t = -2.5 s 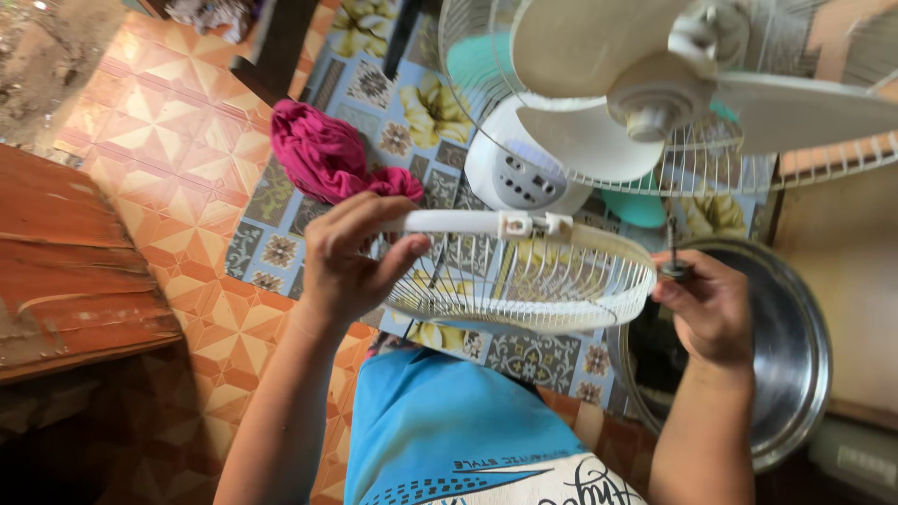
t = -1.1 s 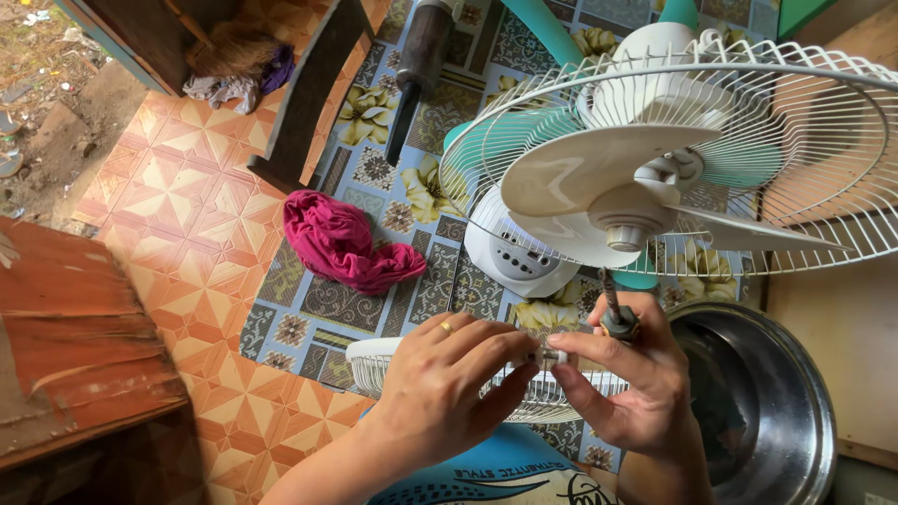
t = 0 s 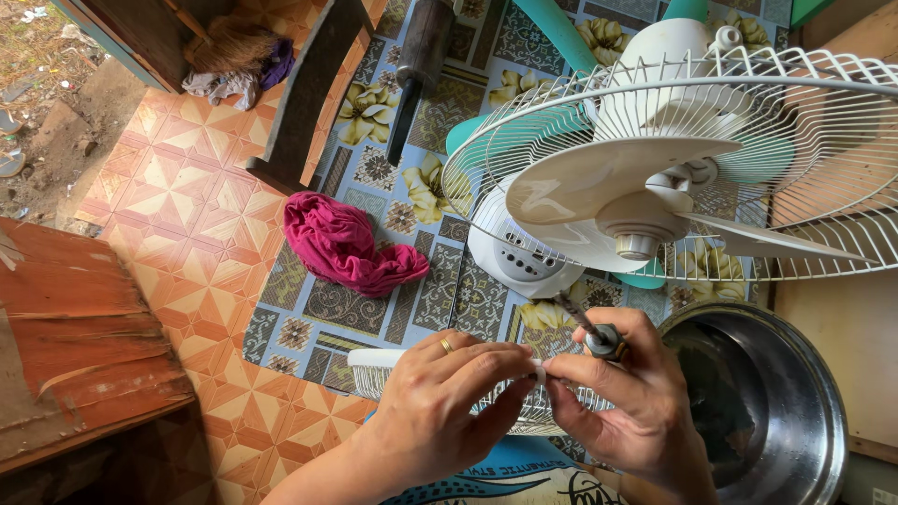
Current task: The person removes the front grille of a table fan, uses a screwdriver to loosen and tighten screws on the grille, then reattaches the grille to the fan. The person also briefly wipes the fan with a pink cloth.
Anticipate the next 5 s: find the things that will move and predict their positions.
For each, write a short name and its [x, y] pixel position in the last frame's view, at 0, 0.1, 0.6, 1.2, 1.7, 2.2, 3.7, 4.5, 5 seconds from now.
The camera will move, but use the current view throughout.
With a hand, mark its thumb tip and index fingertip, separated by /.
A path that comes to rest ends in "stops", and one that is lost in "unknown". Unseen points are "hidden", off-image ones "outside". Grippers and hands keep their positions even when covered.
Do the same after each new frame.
black and orange screwdriver: [600, 338] [602, 338] [627, 335] [619, 341] [616, 335] [607, 342] [594, 346] [602, 350] [590, 346]
left hand: [525, 391]/[525, 368] [526, 393]/[522, 376] [513, 396]/[516, 373] [513, 379]/[520, 373] [520, 387]/[520, 377] [519, 387]/[521, 371] [525, 403]/[527, 381] [525, 408]/[523, 388] [528, 412]/[518, 385]
right hand: [548, 383]/[552, 359] [547, 381]/[554, 359] [561, 392]/[563, 356] [550, 394]/[559, 364] [549, 403]/[559, 364] [540, 404]/[551, 366] [553, 410]/[549, 374] [556, 411]/[555, 385] [546, 414]/[543, 385]

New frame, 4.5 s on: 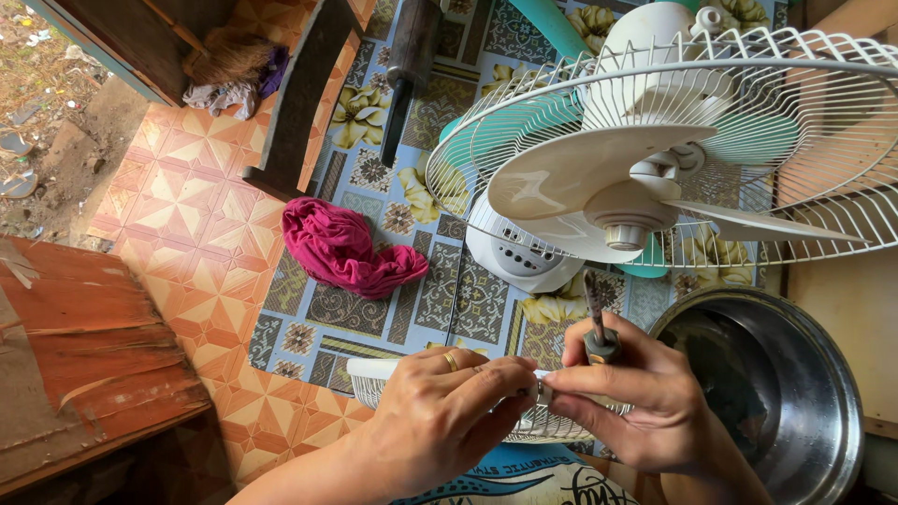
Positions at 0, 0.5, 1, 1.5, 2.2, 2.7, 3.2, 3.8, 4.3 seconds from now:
black and orange screwdriver: [600, 342] [588, 339] [593, 337] [614, 337] [585, 348] [592, 356] [592, 359] [599, 348] [596, 374]
left hand: [525, 404]/[521, 385] [528, 408]/[516, 381] [505, 411]/[521, 357] [509, 410]/[515, 373] [511, 412]/[515, 375] [521, 420]/[531, 368] [517, 406]/[531, 346] stops
right hand: [557, 406]/[554, 380] [547, 409]/[542, 380] [549, 406]/[545, 380] [567, 410]/[562, 371] [539, 416]/[541, 375] [545, 412]/[551, 382] [541, 401]/[546, 381] [548, 403]/[551, 373] [538, 407]/[540, 384]

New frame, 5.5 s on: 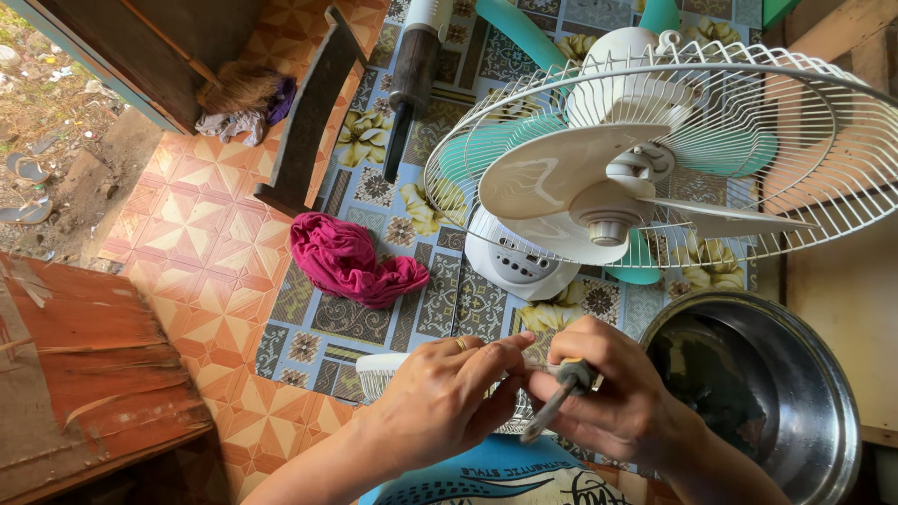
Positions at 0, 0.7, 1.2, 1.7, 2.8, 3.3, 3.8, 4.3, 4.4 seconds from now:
black and orange screwdriver: [572, 376] [640, 322] hidden hidden [696, 357] [708, 374] [600, 350] [590, 345] [590, 345]
left hand: [515, 398]/[523, 360] [513, 397]/[518, 377] [506, 392]/[525, 354] [505, 385]/[516, 360] [483, 381]/[509, 350] [490, 394]/[488, 375] [486, 392]/[487, 369] stops
right hand: [532, 418]/[533, 384] [584, 396]/[577, 354] [588, 477]/[588, 481] [583, 483]/[595, 485] [637, 383]/[633, 371] [615, 414]/[621, 381] [529, 402]/[538, 361] stops

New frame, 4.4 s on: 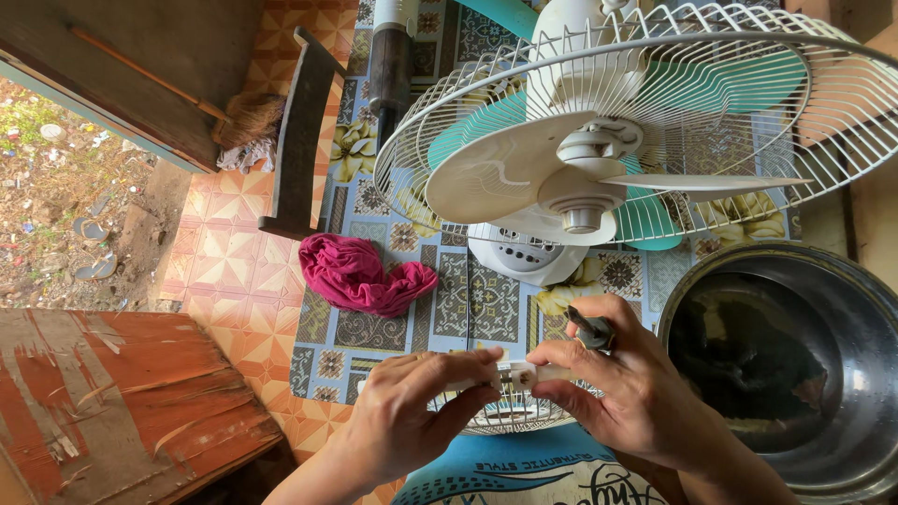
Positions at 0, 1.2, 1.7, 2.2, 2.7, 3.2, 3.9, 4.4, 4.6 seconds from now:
black and orange screwdriver: [596, 332] [583, 336] [602, 316] [659, 393] [651, 388] [654, 380] [655, 365] stops
left hand: [492, 393]/[485, 376] [484, 398]/[491, 381] [492, 398]/[517, 381] [486, 390]/[510, 375] [485, 396]/[509, 378] [485, 397]/[509, 379] [483, 386]/[491, 393] [484, 390]/[462, 404] [485, 392]/[504, 375]
right hand: [534, 395]/[537, 357] [532, 413]/[531, 371] [544, 416]/[574, 348] [666, 412]/[649, 364] [654, 411]/[641, 367] [665, 402]/[647, 345] [672, 384]/[655, 343] [665, 393]/[650, 347] [664, 393]/[655, 352]

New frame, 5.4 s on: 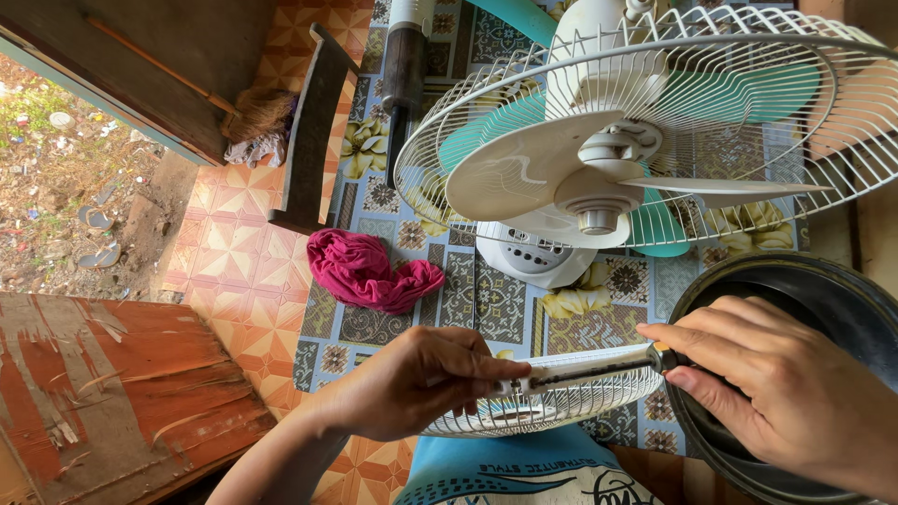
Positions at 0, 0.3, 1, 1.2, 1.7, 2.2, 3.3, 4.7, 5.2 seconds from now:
left hand: [492, 395]/[523, 375] [493, 388]/[521, 369] [493, 389]/[521, 373] [495, 394]/[521, 379] [494, 390]/[523, 372] [495, 393]/[521, 377] [494, 395]/[526, 371] [495, 392]/[524, 367] [493, 385]/[524, 355]
right hand: [672, 378]/[652, 327] [672, 388]/[650, 340] [674, 391]/[661, 344] [678, 392]/[668, 346] [673, 367]/[657, 325] [678, 383]/[661, 334] [687, 355]/[661, 323] [697, 368]/[679, 333] [685, 358]/[684, 335]

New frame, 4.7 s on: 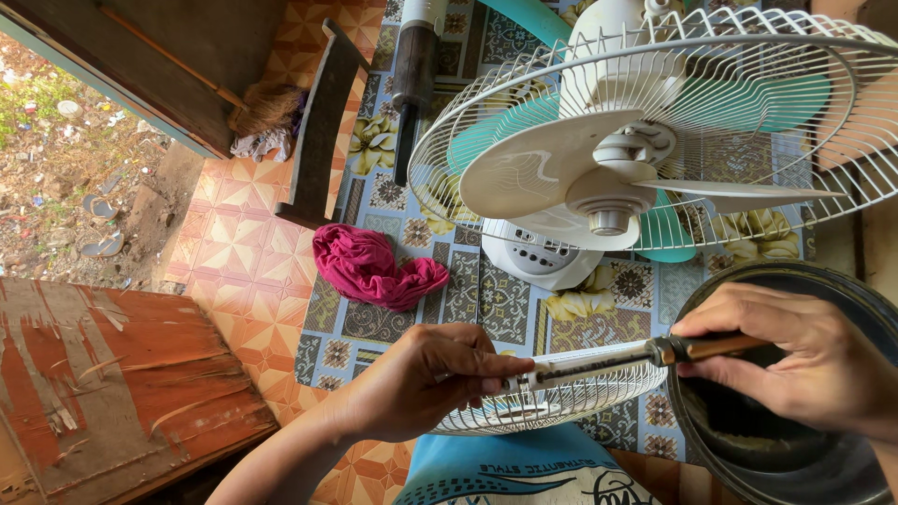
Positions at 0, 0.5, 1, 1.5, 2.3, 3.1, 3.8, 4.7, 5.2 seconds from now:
white wire front fan grille: [530, 391] [530, 385] [531, 383] [531, 384] [528, 382] [525, 381] [523, 378] [520, 371] [517, 371]
black and orange screwdriver: [668, 351] [666, 353] [666, 349] [664, 351] [660, 345] [653, 339] [650, 326] stops
left hand: [498, 391]/[528, 367] [497, 384]/[529, 355] [492, 376]/[523, 352] [491, 378]/[519, 351] [491, 376]/[517, 348] [489, 373]/[514, 345] [488, 363]/[513, 339] [487, 353]/[511, 328] [478, 350]/[499, 326]
right hand: [701, 373]/[684, 338] [689, 363]/[688, 340] [699, 352]/[669, 316] [701, 363]/[689, 317] [703, 367]/[710, 342] [711, 321]/[685, 305] [775, 303]/[690, 311] [742, 326]/[739, 294] [725, 355]/[731, 314]

